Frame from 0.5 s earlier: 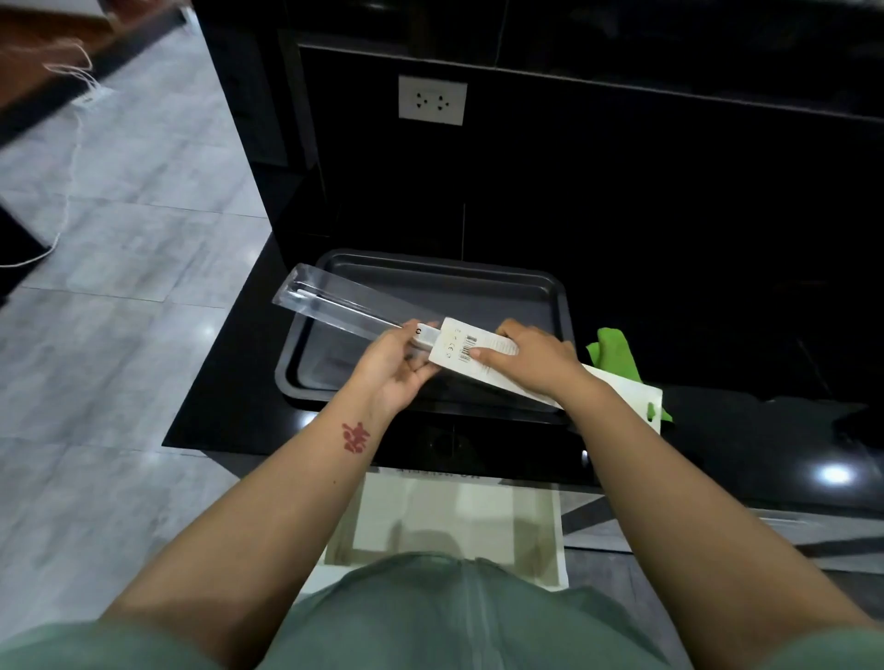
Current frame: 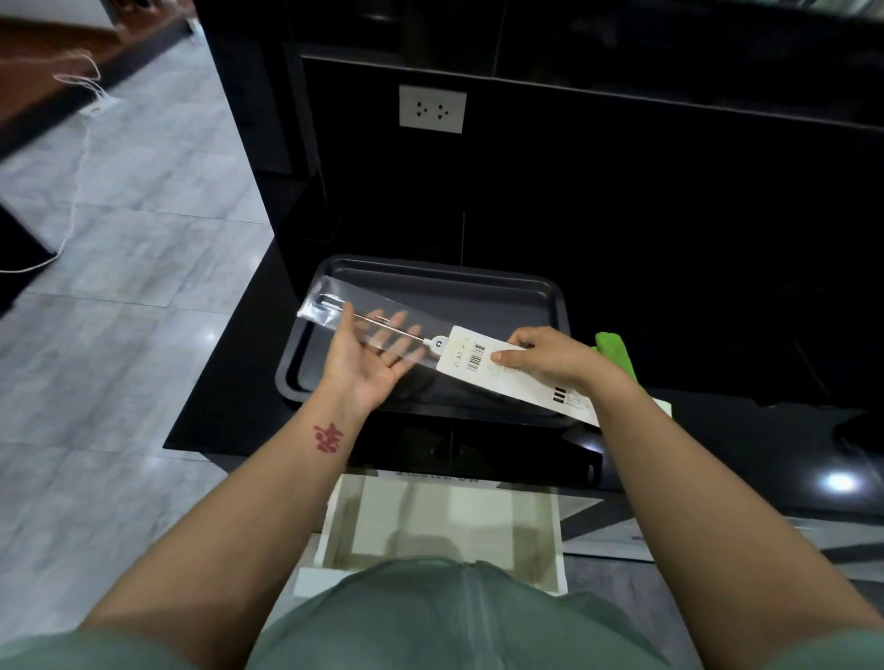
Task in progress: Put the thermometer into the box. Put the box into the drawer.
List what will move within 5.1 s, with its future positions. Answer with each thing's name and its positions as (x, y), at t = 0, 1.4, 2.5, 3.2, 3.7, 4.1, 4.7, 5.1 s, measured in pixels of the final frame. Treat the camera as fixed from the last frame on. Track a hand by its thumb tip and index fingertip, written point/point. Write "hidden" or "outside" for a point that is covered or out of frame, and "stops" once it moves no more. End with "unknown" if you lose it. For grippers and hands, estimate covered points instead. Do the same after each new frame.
white thermometer package card: (546, 381) (490, 348) (431, 338) (425, 330) (417, 330) (417, 344) (435, 402) (433, 482)
digital thermometer in clear plastic cover: (428, 343) (375, 325) hidden (452, 331) (446, 332) (449, 346) (466, 403) (463, 482)
left hand: (355, 302)/(389, 315) (301, 312)/(361, 312) (396, 322)/(398, 312) (372, 288)/(405, 313) (404, 326)/(411, 314) (398, 339)/(395, 329) (391, 412)/(357, 372) (432, 507)/(408, 448)
right hand: (491, 358)/(504, 364) (544, 324)/(578, 315) (484, 337)/(499, 338) (483, 352)/(491, 342) (469, 378)/(483, 314) (477, 390)/(483, 330) (505, 442)/(501, 383) (502, 524)/(501, 458)

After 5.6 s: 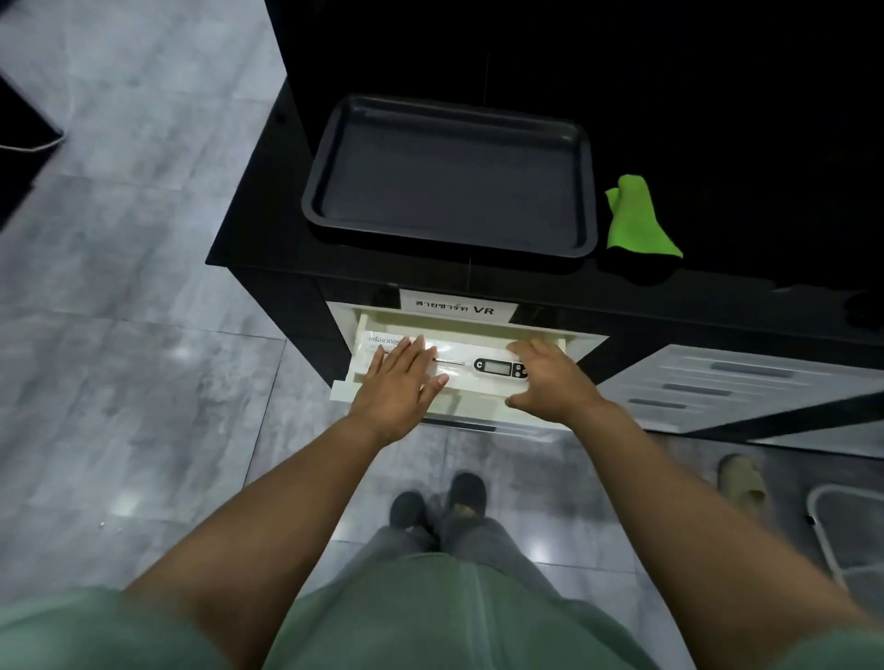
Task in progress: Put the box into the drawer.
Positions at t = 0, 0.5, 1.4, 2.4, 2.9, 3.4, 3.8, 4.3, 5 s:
white drawer: (456, 384) (456, 384) (456, 384) (452, 372) (450, 369) (448, 366) (451, 348) (453, 325) (455, 331)
left hand: (440, 373)/(431, 342) (441, 360)/(432, 348) (445, 363)/(426, 350) (373, 372)/(385, 372) unknown
right hand: (506, 397)/(509, 345) (497, 385)/(497, 342) (488, 373)/(495, 340) (545, 322)/(567, 285) (543, 323)/(568, 281) (540, 323)/(568, 282) (540, 322)/(569, 282) (540, 324)/(569, 282) (545, 320)/(577, 277)

